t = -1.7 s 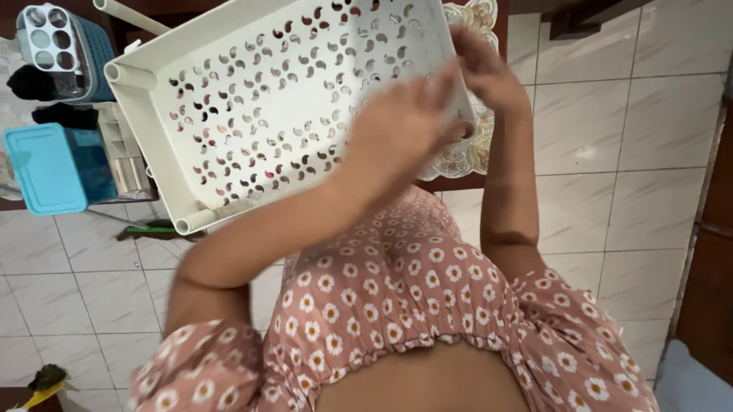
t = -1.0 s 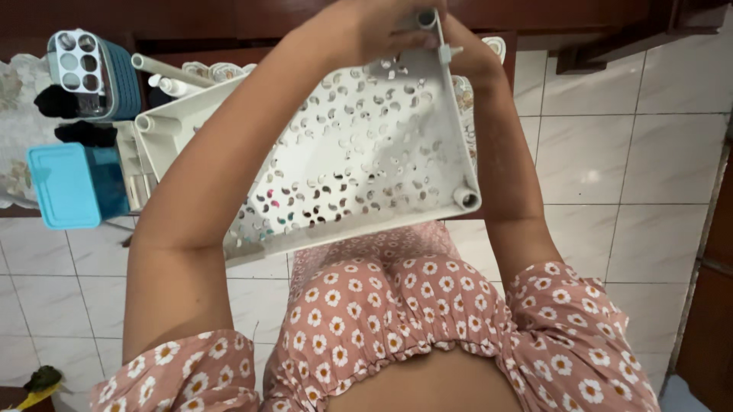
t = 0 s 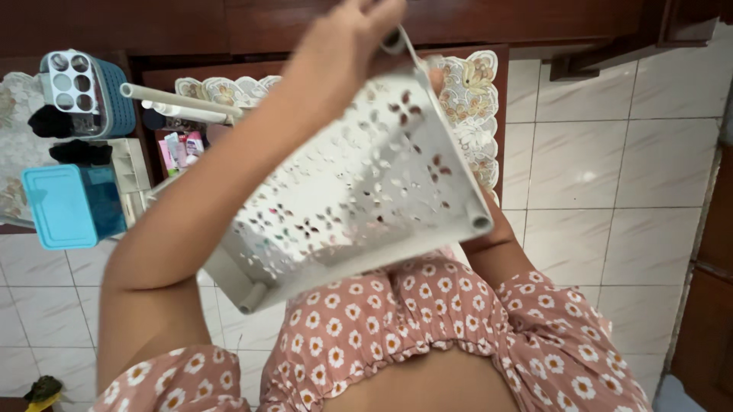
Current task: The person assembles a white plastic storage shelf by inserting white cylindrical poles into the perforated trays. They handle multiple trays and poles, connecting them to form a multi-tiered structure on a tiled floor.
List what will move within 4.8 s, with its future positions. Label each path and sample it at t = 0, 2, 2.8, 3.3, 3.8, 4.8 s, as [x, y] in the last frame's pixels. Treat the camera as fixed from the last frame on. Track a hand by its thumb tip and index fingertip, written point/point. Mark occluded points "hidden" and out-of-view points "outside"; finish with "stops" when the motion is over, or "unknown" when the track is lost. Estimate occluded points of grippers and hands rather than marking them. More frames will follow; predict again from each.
white perforated plastic tray: [332, 189] [546, 228] [511, 217] [476, 182] stops
left hand: [406, 59]/[390, 29] [469, 219]/[444, 160] [457, 281]/[467, 243] [440, 261]/[442, 235] [443, 262]/[442, 240] [431, 263]/[428, 241]
right hand: [402, 79]/[410, 84] [579, 339]/[611, 300] [492, 292]/[505, 270] [471, 256]/[492, 238] [475, 246]/[493, 230] [472, 243]/[475, 235]

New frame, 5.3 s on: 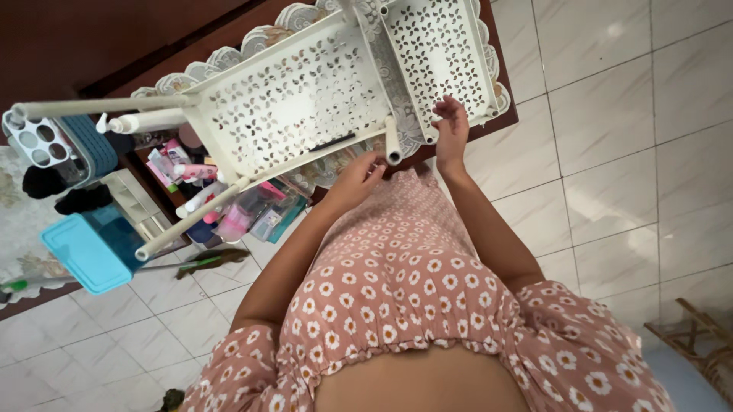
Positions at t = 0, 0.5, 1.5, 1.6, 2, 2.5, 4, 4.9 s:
white plastic pole: [392, 140] [385, 126] [382, 111] [380, 114] [390, 113] [383, 116] [385, 114] [390, 116]
left hand: [383, 168]/[385, 158] [380, 132]/[380, 107] [379, 120]/[382, 98] [378, 121]/[381, 97] stops
right hand: [442, 120]/[445, 100] [371, 122]/[376, 117] [371, 106]/[375, 111] [374, 107]/[376, 110] [374, 103]/[385, 121] [376, 107]/[375, 115] [366, 117]/[375, 120] [368, 114]/[378, 123]

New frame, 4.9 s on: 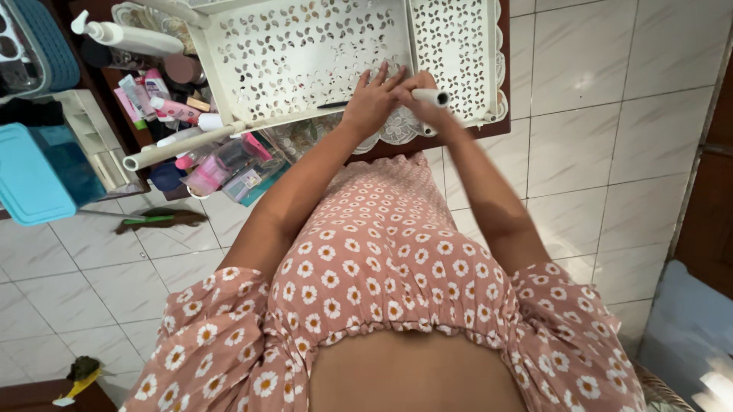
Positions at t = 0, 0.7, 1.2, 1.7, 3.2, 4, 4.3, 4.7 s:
white plastic pole: [424, 95] [456, 55] [472, 36] [448, 62] [424, 63] hidden hidden hidden
white plastic pole: hidden hidden hidden hidden outside outside [417, 0] [417, 7]
left hand: [398, 103]/[408, 76] [397, 104]/[404, 82] [399, 103]/[406, 77] [407, 110]/[402, 74] [406, 116]/[401, 96] [382, 21]/outside [383, 31]/outside [381, 34]/outside
right hand: [398, 88]/[404, 101] [409, 70]/[412, 86] [471, 38]/[460, 35] [440, 86]/[443, 87] [442, 52]/[444, 45] outside outside outside/[401, 10]

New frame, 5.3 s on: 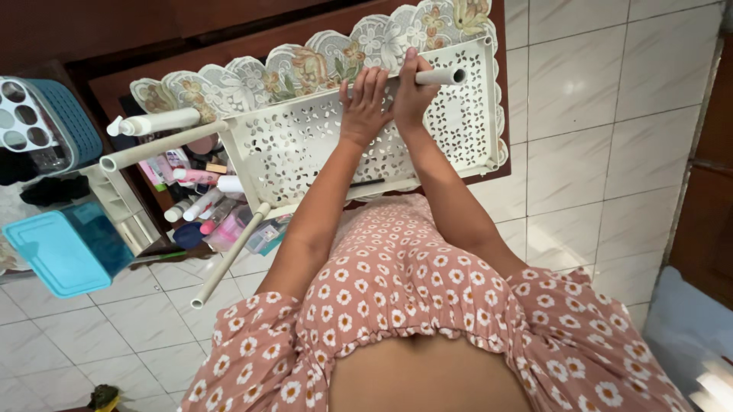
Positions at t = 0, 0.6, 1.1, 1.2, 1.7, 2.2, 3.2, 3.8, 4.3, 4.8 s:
white plastic pole: [429, 77] [426, 72] [424, 71] [423, 71] [418, 73] [419, 78] [416, 72] [416, 65] [410, 59] [410, 59]
left hand: [396, 103]/[383, 70] [395, 98]/[382, 66] [393, 100]/[379, 67] [393, 101]/[380, 68] [391, 96]/[377, 65] [390, 102]/[378, 70] [386, 98]/[374, 68] [385, 97]/[372, 66] [386, 94]/[372, 63] [386, 92]/[373, 58]
right hand: [411, 54]/[406, 76] [402, 66]/[404, 67] [400, 56]/[401, 79] [396, 66]/[406, 84] [400, 74]/[404, 67] [392, 75]/[404, 83] [389, 72]/[397, 67] [398, 78]/[402, 69] [390, 84]/[399, 64] [399, 73]/[396, 65]

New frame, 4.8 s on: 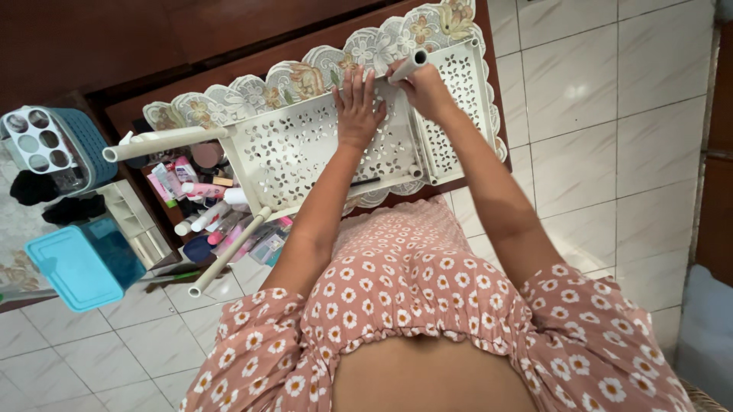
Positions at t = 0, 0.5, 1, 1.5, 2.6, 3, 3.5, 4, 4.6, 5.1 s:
white plastic pole: [404, 69] [405, 61] [427, 53] [464, 63] [456, 134] [456, 129] [453, 130] [453, 130] hidden hidden
white plastic pole: [230, 253] [230, 253] [230, 253] [230, 253] [230, 253] [230, 253] [230, 253] [230, 253] [230, 253] [301, 215]
left hand: [384, 102]/[369, 70] [382, 100]/[369, 67] [380, 97]/[367, 63] [388, 114]/[374, 79] [453, 192]/[456, 171] [455, 193]/[457, 170] [451, 190]/[455, 168] [414, 187]/[413, 170] [326, 221]/[288, 230] [320, 202]/[304, 188]
right hand: [394, 82]/[391, 74] [392, 77]/[393, 67] [396, 67]/[390, 61] [450, 100]/[451, 87] [465, 176]/[466, 167] [464, 168]/[464, 158] [462, 166]/[463, 153] [467, 144]/[464, 138] [350, 201]/[336, 192] [295, 224]/[291, 209]

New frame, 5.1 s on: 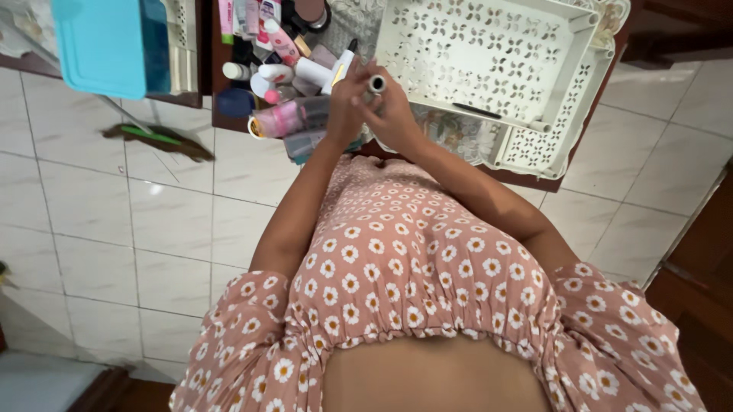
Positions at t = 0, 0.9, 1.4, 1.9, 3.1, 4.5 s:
white plastic pole: [373, 88] [363, 75] [368, 75] [366, 73] [367, 78] [400, 43]
left hand: [380, 94]/[376, 66] [371, 91]/[374, 72] [370, 84]/[375, 66] [369, 88]/[372, 72] [365, 83]/[373, 68] [361, 91]/[362, 73]
right hand: [357, 97]/[364, 76] [353, 82]/[358, 86] [352, 63]/[355, 81] [353, 74]/[356, 77] [352, 71]/[350, 83] [370, 60]/[370, 64]

